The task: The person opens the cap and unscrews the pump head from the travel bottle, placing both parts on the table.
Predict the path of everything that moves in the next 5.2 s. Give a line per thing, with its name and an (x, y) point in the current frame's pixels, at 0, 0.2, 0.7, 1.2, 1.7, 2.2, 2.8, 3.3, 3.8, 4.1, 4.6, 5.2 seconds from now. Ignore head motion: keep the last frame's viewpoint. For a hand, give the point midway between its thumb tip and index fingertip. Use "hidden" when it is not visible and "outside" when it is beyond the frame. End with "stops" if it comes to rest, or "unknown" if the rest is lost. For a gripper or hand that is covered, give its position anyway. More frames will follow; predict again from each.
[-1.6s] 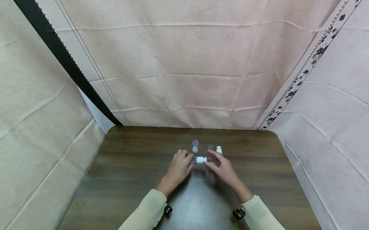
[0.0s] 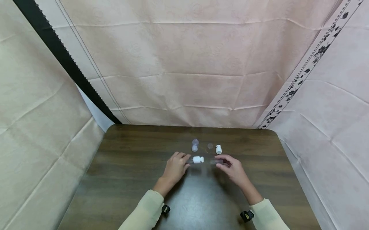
clear travel bottle body: (189, 160) (188, 160) (187, 161) (186, 161) (186, 162) (186, 163) (188, 162) (193, 163) (196, 164) stops
white pump head: (198, 160) (198, 159) (197, 159) (196, 160) (195, 161) (196, 162) (198, 161) (203, 163) (205, 164) stops
clear plastic cap: (217, 162) (217, 162) (217, 161) (211, 159) (209, 158) stops
left hand: (189, 160) (189, 160) (188, 161) (187, 162) (187, 162) (187, 163) (189, 162) (192, 163) (195, 164) stops
right hand: (214, 161) (215, 161) (213, 160) (208, 160) (206, 159) (204, 158) (207, 157) (204, 161) (202, 163) (202, 165) (203, 167) (203, 161)

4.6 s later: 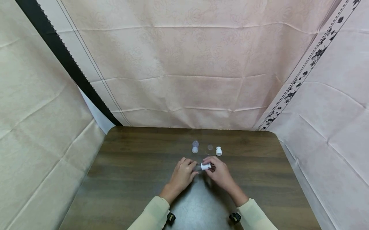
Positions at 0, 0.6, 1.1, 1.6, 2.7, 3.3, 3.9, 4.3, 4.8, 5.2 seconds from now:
right hand: (203, 168) (203, 162) (203, 166) (203, 166) (204, 164) (206, 162) stops

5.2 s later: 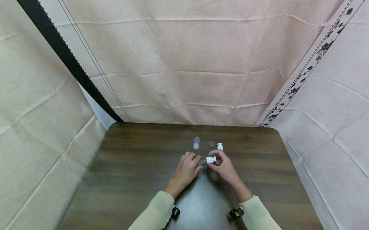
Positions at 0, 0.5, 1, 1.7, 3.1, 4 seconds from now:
clear travel bottle body: (202, 162) (202, 163) (202, 163) (199, 162) (198, 159) (196, 155)
white pump head: (211, 160) (212, 159) (214, 158) (222, 154) (221, 160) (220, 160)
left hand: (201, 162) (201, 163) (201, 163) (198, 162) (196, 160) (197, 154)
right hand: (208, 159) (208, 159) (210, 158) (220, 153) (220, 159) (222, 158)

